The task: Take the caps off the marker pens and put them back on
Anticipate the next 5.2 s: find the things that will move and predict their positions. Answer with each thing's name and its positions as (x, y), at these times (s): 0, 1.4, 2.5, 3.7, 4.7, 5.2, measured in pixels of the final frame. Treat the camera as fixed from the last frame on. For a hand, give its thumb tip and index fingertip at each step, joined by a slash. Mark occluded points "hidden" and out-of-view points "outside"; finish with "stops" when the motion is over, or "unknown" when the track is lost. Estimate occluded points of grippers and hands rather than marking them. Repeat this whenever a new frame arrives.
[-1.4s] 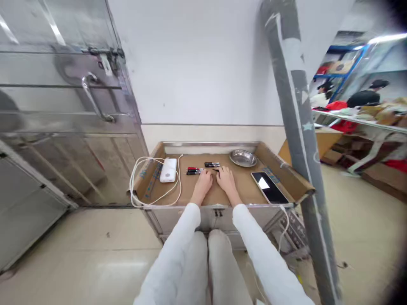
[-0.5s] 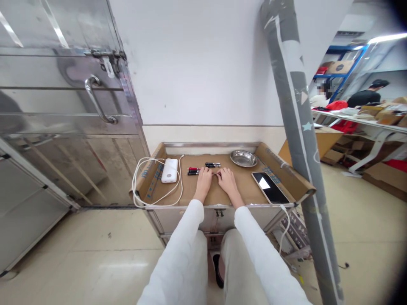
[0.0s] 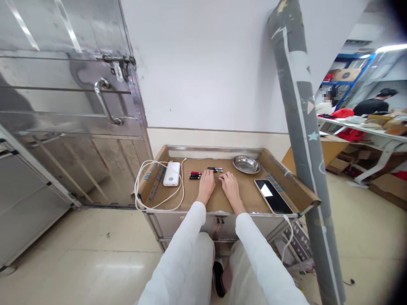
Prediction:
black marker pen: (214, 172) (206, 173) (195, 180) stops
left hand: (212, 176)/(214, 172) (209, 175)/(209, 172) (201, 181)/(202, 177) (212, 177)/(213, 177) (211, 178)/(214, 178) (211, 178)/(216, 177)
right hand: (221, 177)/(220, 178) (220, 179)/(218, 166) (218, 175)/(213, 169) (221, 175)/(218, 175) stops

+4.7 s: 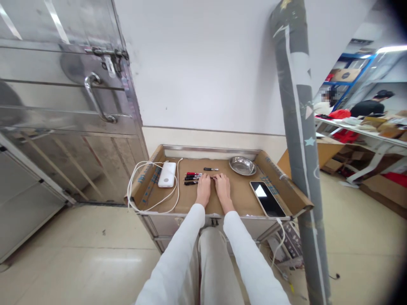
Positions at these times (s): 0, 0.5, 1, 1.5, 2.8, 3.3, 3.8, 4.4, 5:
black marker pen: (212, 177) (213, 177) (213, 178) (213, 178) (219, 175) (217, 176) (214, 174) (207, 173) (200, 180)
black marker pen: (211, 169) (211, 169) (211, 169) (211, 169) (214, 170) (216, 174) (214, 172) (208, 171) (199, 178)
left hand: (207, 179)/(210, 179) (207, 180)/(212, 178) (207, 178)/(208, 177) (209, 179)/(211, 179) (214, 172)/(215, 172) (213, 177)/(215, 175) (209, 176)/(211, 174) (206, 177)/(208, 172) (199, 184)/(199, 179)
right hand: (216, 178)/(214, 178) (216, 178)/(212, 178) (216, 178)/(212, 178) (216, 179)/(212, 179) (224, 181)/(218, 177) (225, 177)/(220, 174) (224, 176)/(219, 173) (215, 183)/(217, 167) (216, 184)/(211, 178)

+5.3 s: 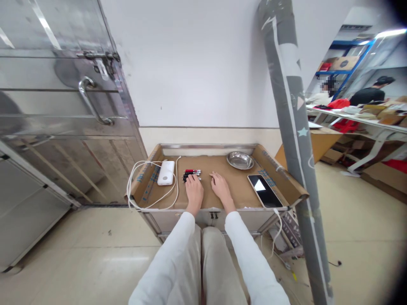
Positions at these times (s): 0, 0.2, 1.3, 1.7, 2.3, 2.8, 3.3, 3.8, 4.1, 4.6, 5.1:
black marker pen: (186, 180) (186, 180) (186, 180) (186, 180) (186, 180) (193, 180) (205, 175) (209, 168) (204, 166) (206, 169) (208, 172)
black marker pen: (196, 178) (195, 178) (188, 175) stops
right hand: (214, 180)/(210, 175) (214, 180)/(209, 175) (215, 180)/(210, 176) (215, 180)/(209, 176) (214, 180)/(209, 176) (212, 179)/(208, 176) (211, 168)/(207, 173) (213, 168)/(209, 169) (212, 169)/(210, 168) (211, 171)/(208, 171) (211, 175)/(210, 174)

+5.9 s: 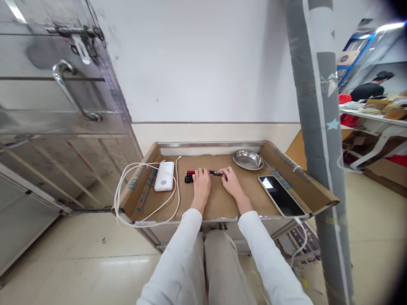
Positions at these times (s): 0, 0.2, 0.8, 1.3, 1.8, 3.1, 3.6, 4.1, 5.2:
black marker pen: (189, 180) (190, 180) (206, 176) (214, 177) (214, 175) (216, 177) (216, 177) (216, 178) (215, 175)
left hand: (206, 175)/(206, 175) (199, 178)/(199, 176) (208, 181)/(207, 177) (214, 179)/(215, 175) (209, 175)/(209, 169) (212, 179)/(215, 177) (207, 181)/(212, 178) (213, 184)/(215, 184) (198, 182)/(196, 178)

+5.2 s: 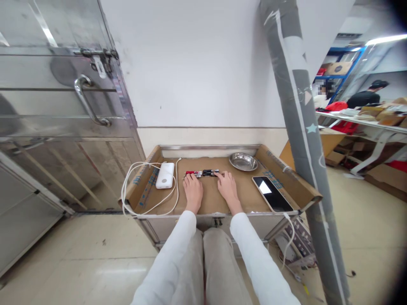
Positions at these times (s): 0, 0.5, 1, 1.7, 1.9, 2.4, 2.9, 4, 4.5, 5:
black marker pen: (191, 177) (194, 177) (210, 175) (211, 175) (210, 175) (210, 174) (212, 177) stops
left hand: (196, 181)/(194, 177) (197, 179)/(195, 178) (212, 178)/(211, 175) (205, 174)/(205, 170) (204, 173)/(204, 169) (202, 173)/(202, 170) (209, 181)/(212, 182) (209, 181)/(210, 181) stops

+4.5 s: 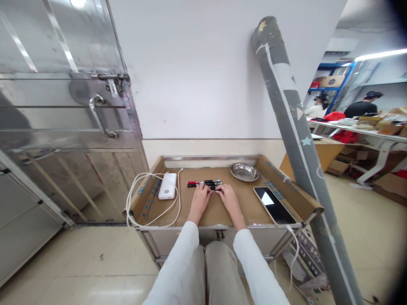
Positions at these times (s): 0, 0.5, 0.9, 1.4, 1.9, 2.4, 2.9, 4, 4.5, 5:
black marker pen: (193, 186) (193, 186) (193, 186) (193, 188) (194, 188) (209, 187) (213, 188) (210, 189) stops
left hand: (210, 191)/(211, 193) (209, 192)/(210, 193) (200, 191)/(200, 185) (196, 192)/(194, 184) (195, 191)/(192, 188) (207, 186)/(207, 185) (213, 189)/(212, 185) (204, 186)/(205, 182) (207, 189)/(210, 187) (207, 194)/(210, 191)
right hand: (218, 191)/(215, 191) (219, 188)/(218, 189) (220, 189)/(219, 191) (219, 191)/(213, 189) (216, 194)/(209, 192) (221, 189)/(219, 181) (220, 190)/(215, 185) (217, 190)/(214, 187) (224, 186)/(221, 185) (221, 187)/(219, 186)

